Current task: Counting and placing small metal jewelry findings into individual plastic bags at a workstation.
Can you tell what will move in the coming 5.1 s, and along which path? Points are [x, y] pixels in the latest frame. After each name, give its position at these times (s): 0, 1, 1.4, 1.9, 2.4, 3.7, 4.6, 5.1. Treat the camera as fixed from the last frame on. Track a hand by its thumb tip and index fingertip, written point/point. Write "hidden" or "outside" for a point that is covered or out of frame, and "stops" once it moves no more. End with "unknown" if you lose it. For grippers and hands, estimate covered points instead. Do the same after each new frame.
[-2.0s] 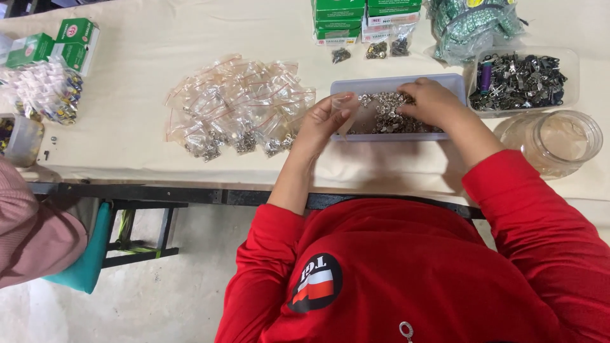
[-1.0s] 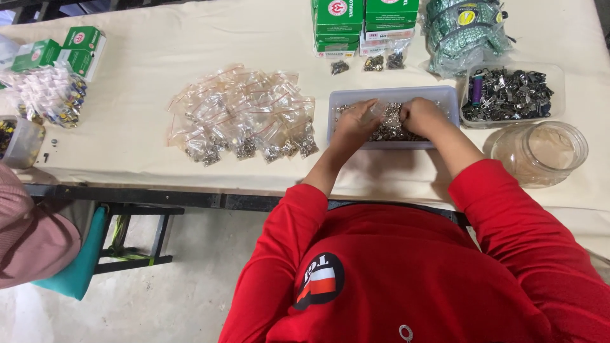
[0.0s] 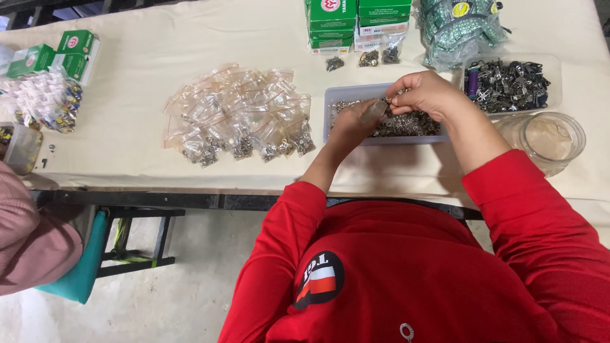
right hand: [393, 102]/[388, 93] [389, 104]/[382, 96] [398, 96]/[392, 87] [394, 95]/[389, 88] [394, 96]/[388, 89] [391, 100]/[378, 95] [394, 99]/[374, 88] [382, 68]/[359, 78]

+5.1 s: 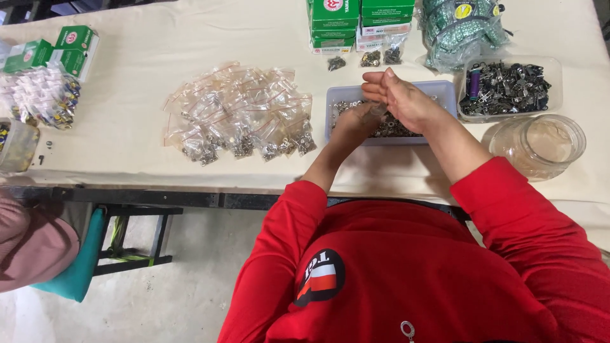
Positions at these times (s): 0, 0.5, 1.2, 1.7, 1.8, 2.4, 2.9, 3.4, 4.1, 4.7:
pinch of silver metal findings: hidden hidden hidden hidden [407, 121] [390, 102] [394, 102] [388, 105] [386, 105] hidden
right hand: [386, 69]/[362, 78] [401, 118]/[392, 110] [415, 131]/[399, 117] [408, 129]/[402, 126] [409, 122]/[402, 116] [393, 102]/[388, 94] [395, 98]/[391, 91] [392, 101]/[387, 95] [391, 104]/[385, 96] [397, 104]/[386, 94]

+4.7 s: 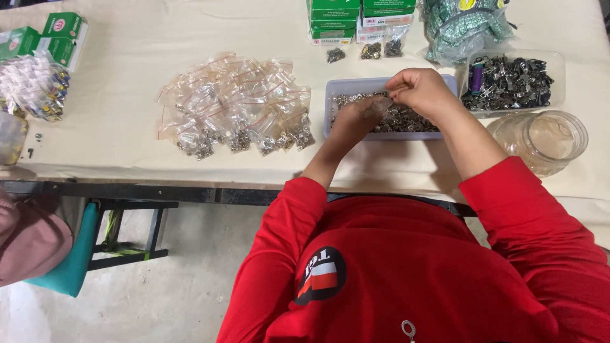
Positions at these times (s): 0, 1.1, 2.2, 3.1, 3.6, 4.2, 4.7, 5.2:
pinch of silver metal findings: hidden hidden [404, 105] [393, 91] [398, 90] [397, 89] [393, 92] [387, 98]
left hand: [382, 113]/[384, 98] [378, 104]/[373, 92] [378, 111]/[379, 96] stops
right hand: [398, 98]/[387, 87] [387, 117]/[377, 109] [408, 109]/[401, 103] [393, 100]/[384, 90] [397, 96]/[392, 87] [399, 93]/[391, 84] [396, 89]/[390, 83] [390, 102]/[380, 93]

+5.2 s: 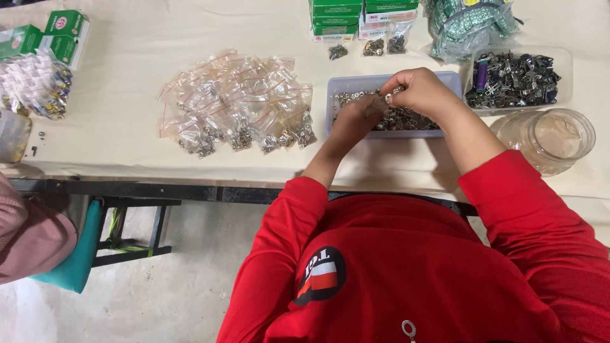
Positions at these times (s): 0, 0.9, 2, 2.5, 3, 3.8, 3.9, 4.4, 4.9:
pinch of silver metal findings: hidden hidden hidden [412, 105] [405, 89] [404, 93] [398, 97] [394, 93] [395, 91]
right hand: [393, 101]/[383, 91] [380, 76]/[369, 76] [412, 130]/[407, 120] [410, 109]/[407, 99] [403, 88]/[402, 81] [403, 101]/[398, 90] [396, 108]/[392, 95] [397, 93]/[391, 86] [399, 90]/[393, 83]

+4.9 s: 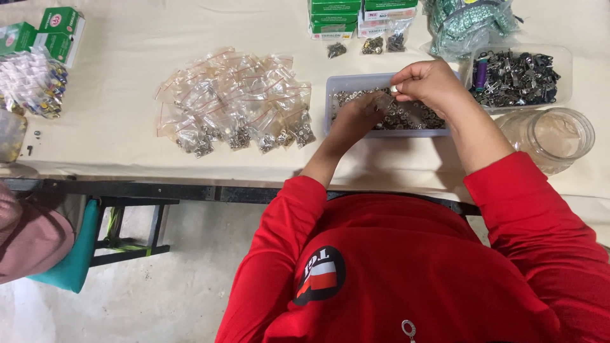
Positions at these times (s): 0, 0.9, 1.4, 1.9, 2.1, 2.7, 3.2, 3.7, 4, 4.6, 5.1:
right hand: [398, 89]/[392, 82] [391, 90]/[378, 91] [404, 121]/[389, 103] [403, 128]/[397, 123] [411, 117]/[404, 113] [396, 97]/[387, 96] [397, 92]/[389, 89] stops

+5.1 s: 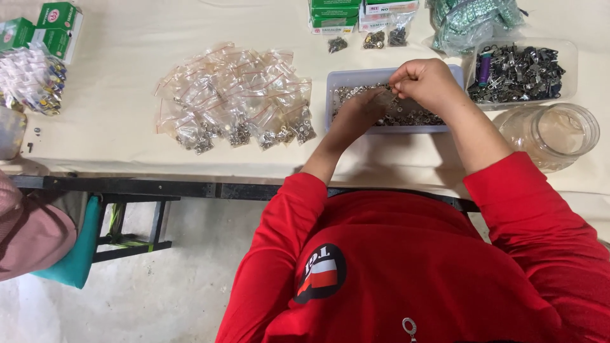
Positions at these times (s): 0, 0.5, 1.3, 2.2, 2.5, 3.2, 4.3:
small clear zip bag: [382, 99] [387, 100] [386, 93] [244, 129] [198, 134] stops
left hand: [385, 105]/[391, 95] [380, 101]/[379, 99] [396, 117]/[400, 106] [251, 130]/[251, 121] [207, 145]/[207, 142] [206, 142]/[178, 135] [312, 111]/[270, 77]
right hand: [396, 85]/[390, 83] [396, 103]/[386, 99] [390, 83]/[389, 64] [418, 124]/[415, 103] [455, 116]/[454, 100] [557, 97]/[548, 98] [568, 95]/[561, 97]

